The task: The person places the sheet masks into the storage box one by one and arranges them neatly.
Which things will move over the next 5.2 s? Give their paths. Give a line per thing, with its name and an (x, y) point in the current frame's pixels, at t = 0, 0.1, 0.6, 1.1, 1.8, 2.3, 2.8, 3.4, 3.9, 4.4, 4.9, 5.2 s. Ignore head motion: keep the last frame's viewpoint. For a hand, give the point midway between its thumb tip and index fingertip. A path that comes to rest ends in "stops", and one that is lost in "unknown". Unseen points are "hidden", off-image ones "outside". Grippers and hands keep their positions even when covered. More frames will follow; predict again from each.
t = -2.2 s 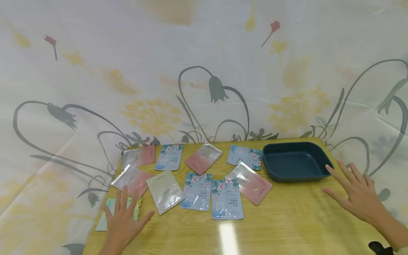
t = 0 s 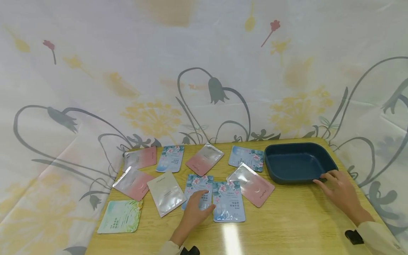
blue floral sheet mask packet: (228, 201) (228, 201) (229, 201) (234, 202) (238, 206) (240, 204) (242, 188) (257, 166) (272, 157) (284, 160) stops
left hand: (214, 197) (216, 198) (223, 207) (225, 210) (229, 206) (229, 203) (229, 185) (244, 161) (260, 149) (275, 148) (277, 151) (276, 152)
right hand: (318, 181) (316, 181) (310, 181) (310, 181) (310, 180) (310, 180) (310, 180) (306, 180) stops

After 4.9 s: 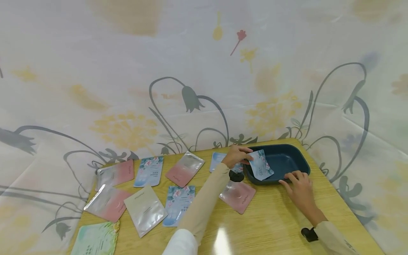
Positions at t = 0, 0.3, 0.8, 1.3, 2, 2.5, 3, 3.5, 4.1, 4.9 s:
blue floral sheet mask packet: (260, 165) (261, 164) (268, 165) (271, 165) (272, 171) stops
left hand: (255, 155) (254, 155) (256, 156) (260, 156) (251, 161) (236, 165) (226, 169) (221, 176) (224, 185) (225, 187)

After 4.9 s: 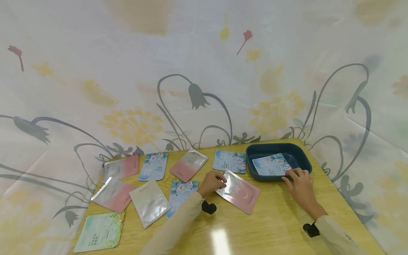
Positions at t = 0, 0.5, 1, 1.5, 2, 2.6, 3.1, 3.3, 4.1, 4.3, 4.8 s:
pink and silver sheet mask packet: (238, 192) (237, 193) (237, 189) (237, 179) (240, 168) (247, 165) (253, 159) (256, 157) (268, 154) (270, 155) (270, 160)
left hand: (227, 184) (227, 183) (224, 180) (223, 173) (225, 165) (233, 160) (240, 156) (242, 154) (254, 150) (257, 151) (263, 155)

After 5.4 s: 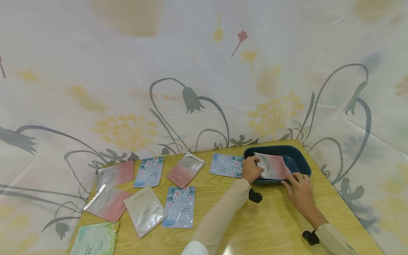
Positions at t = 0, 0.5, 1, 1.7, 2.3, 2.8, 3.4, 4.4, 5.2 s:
pink and silver sheet mask packet: (272, 166) (280, 170) (279, 175) (277, 177) stops
blue floral sheet mask packet: (226, 165) (226, 165) (226, 165) (226, 165) (226, 165) (226, 165) (223, 167) (227, 178) (223, 186)
left hand: (263, 164) (263, 168) (264, 165) (242, 162) (227, 163) (218, 162) (217, 166) stops

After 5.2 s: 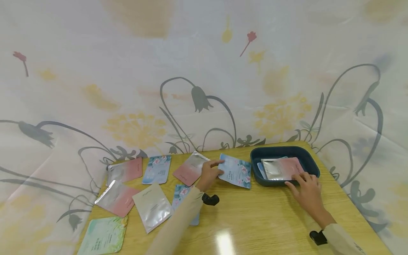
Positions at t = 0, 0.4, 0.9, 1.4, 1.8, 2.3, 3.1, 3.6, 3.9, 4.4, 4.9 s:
blue floral sheet mask packet: (235, 171) (234, 165) (238, 162) (249, 161) (257, 157) (267, 157) (278, 162) (279, 167) stops
left hand: (225, 166) (223, 161) (226, 159) (237, 158) (245, 155) (255, 154) (271, 158) (272, 164) (273, 165) (274, 163) (264, 162)

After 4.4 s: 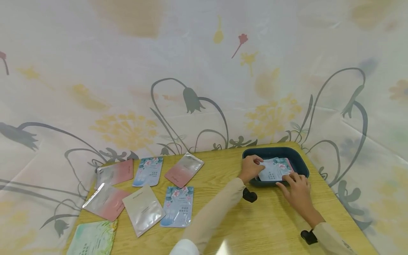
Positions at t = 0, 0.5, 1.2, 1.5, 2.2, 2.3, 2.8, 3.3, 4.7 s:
left hand: (265, 164) (256, 162) (230, 156) (216, 156) (194, 162) (189, 163) (175, 171) (172, 175) (181, 173)

